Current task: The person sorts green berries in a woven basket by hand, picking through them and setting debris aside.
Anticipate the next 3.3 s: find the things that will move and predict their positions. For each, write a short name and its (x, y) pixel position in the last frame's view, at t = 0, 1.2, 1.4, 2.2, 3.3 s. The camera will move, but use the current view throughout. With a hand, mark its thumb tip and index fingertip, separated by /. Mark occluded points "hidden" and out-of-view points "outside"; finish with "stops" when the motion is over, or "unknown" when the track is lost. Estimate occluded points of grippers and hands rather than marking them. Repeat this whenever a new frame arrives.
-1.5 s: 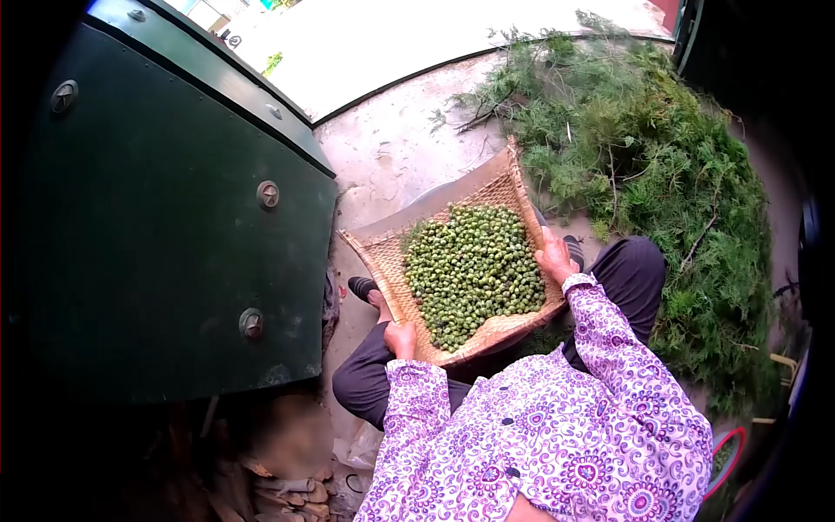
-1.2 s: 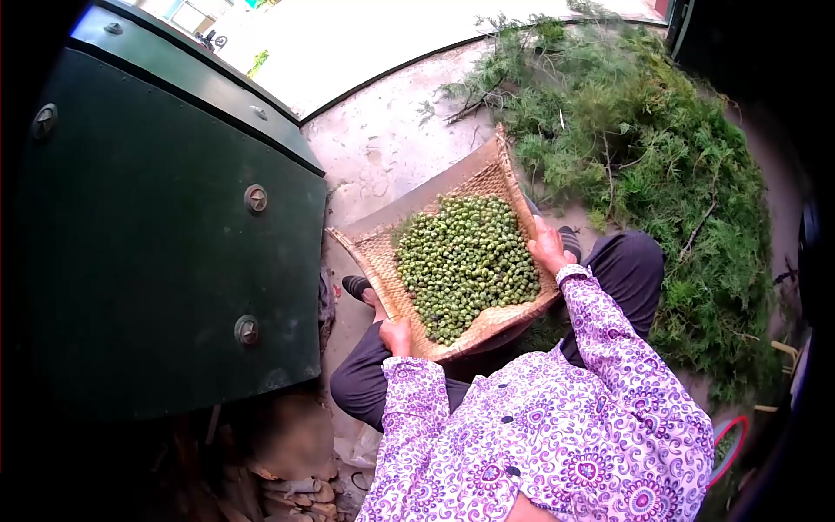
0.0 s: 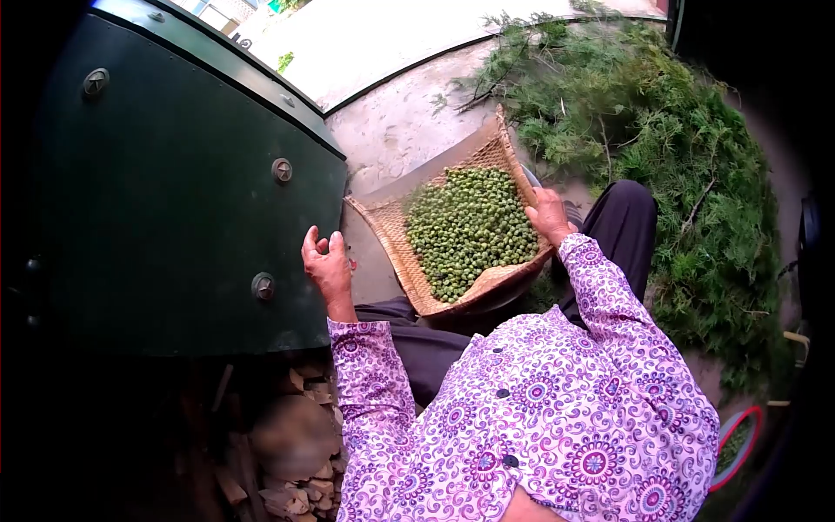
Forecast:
left hand: (335, 235)/(314, 229) (327, 190)/(314, 185) (335, 190)/(325, 185) (406, 186)/(410, 184) (283, 195)/(293, 187)
right hand: (529, 207)/(533, 187) (424, 246)/(426, 248) (429, 235)/(430, 236) (413, 181)/(413, 181) (464, 176)/(462, 163)

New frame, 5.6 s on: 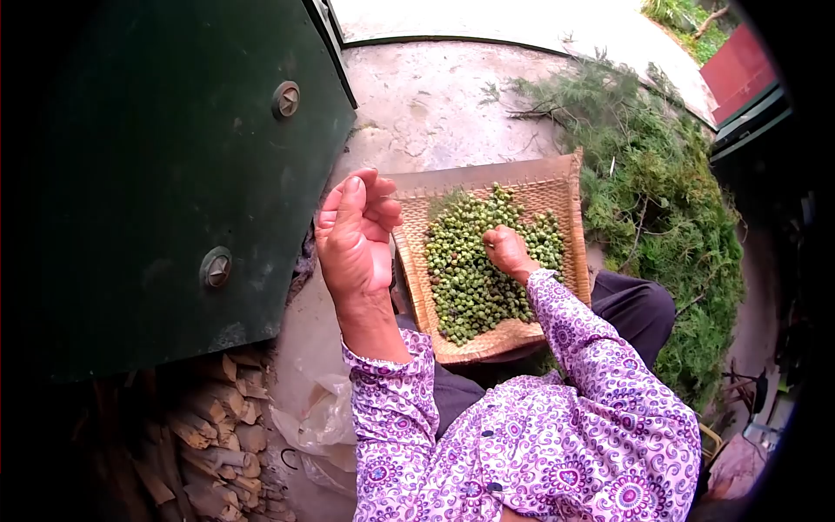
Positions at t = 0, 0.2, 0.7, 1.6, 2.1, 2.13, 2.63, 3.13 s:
right hand: (490, 246)/(488, 243) (488, 248)/(483, 244) (499, 245)/(501, 246) (517, 200)/(520, 197) (516, 201)/(522, 199) (516, 203)/(521, 200) (537, 151)/(538, 146) (525, 187)/(523, 183)

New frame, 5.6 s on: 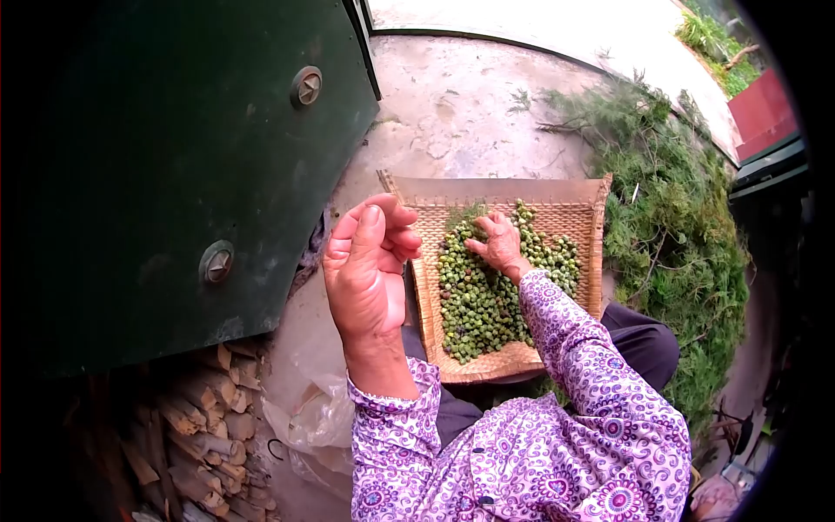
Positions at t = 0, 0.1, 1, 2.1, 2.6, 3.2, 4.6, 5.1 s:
right hand: (471, 243)/(477, 221) (465, 251)/(472, 229) (509, 284)/(509, 256) (494, 296)/(498, 288) (518, 312)/(520, 299) (476, 268)/(473, 244) (482, 260)/(481, 260) (494, 268)/(495, 267)

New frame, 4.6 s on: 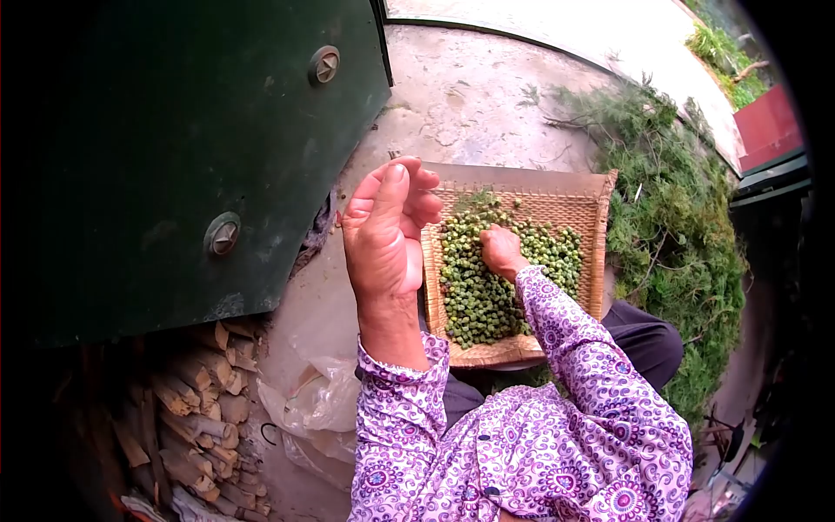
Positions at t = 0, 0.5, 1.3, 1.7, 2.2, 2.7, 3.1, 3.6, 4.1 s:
right hand: (489, 245)/(487, 246) (500, 254)/(502, 252) (478, 247)/(478, 248) (471, 239)/(473, 237) (469, 239)/(470, 239) (502, 168)/(502, 168) (452, 236)/(454, 219) (452, 268)/(459, 253) (465, 303)/(474, 294)

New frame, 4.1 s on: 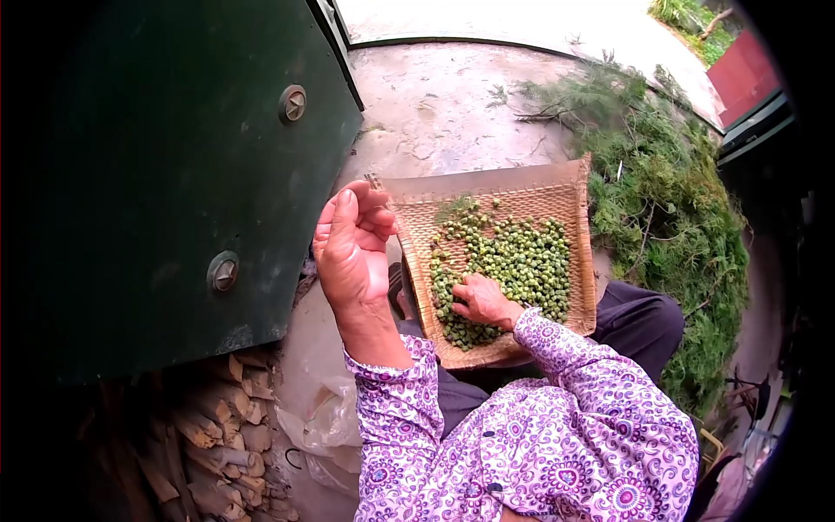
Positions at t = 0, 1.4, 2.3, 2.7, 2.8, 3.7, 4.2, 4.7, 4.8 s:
left hand: (343, 193)/(364, 186) (402, 307)/(413, 309) (354, 402)/(373, 394) (350, 415)/(374, 405) (353, 407)/(376, 398) (392, 378)/(415, 370) (450, 322)/(473, 316) (420, 277)/(447, 272) (414, 269)/(444, 264)
right hand: (456, 306)/(464, 296) (652, 304)/(655, 289) (645, 303)/(644, 289) (644, 293)/(643, 281) (643, 291)/(642, 281) (663, 300)/(660, 290) (673, 306)/(670, 298) (653, 303)/(652, 295) (643, 303)/(642, 293)

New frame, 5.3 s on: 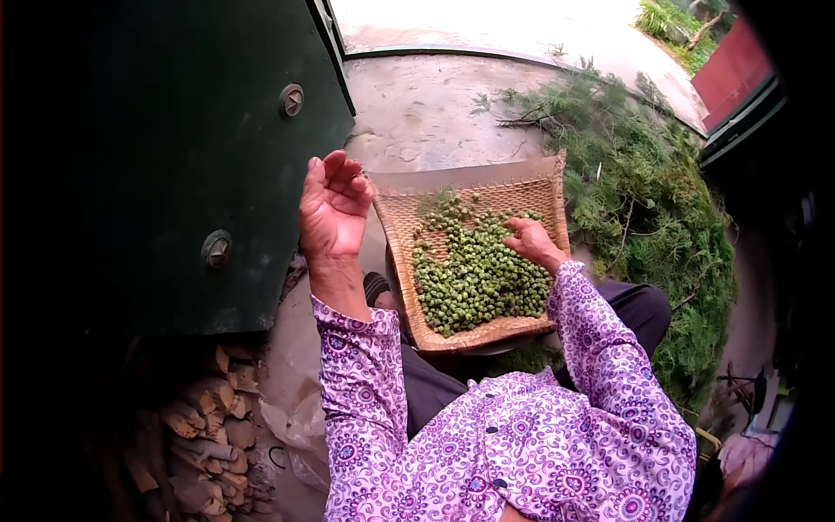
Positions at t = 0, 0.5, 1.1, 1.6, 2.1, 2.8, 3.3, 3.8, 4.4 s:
left hand: (311, 157)/(339, 151) (262, 169)/(285, 156) (269, 162)/(292, 150) stops
right hand: (506, 239)/(507, 225) (470, 202)/(471, 194) (457, 214)/(457, 203) (451, 245)/(449, 234) (451, 229)/(456, 210) (433, 244)/(434, 224) (415, 235)/(418, 213) (415, 255)/(420, 247) (475, 224)/(476, 209)

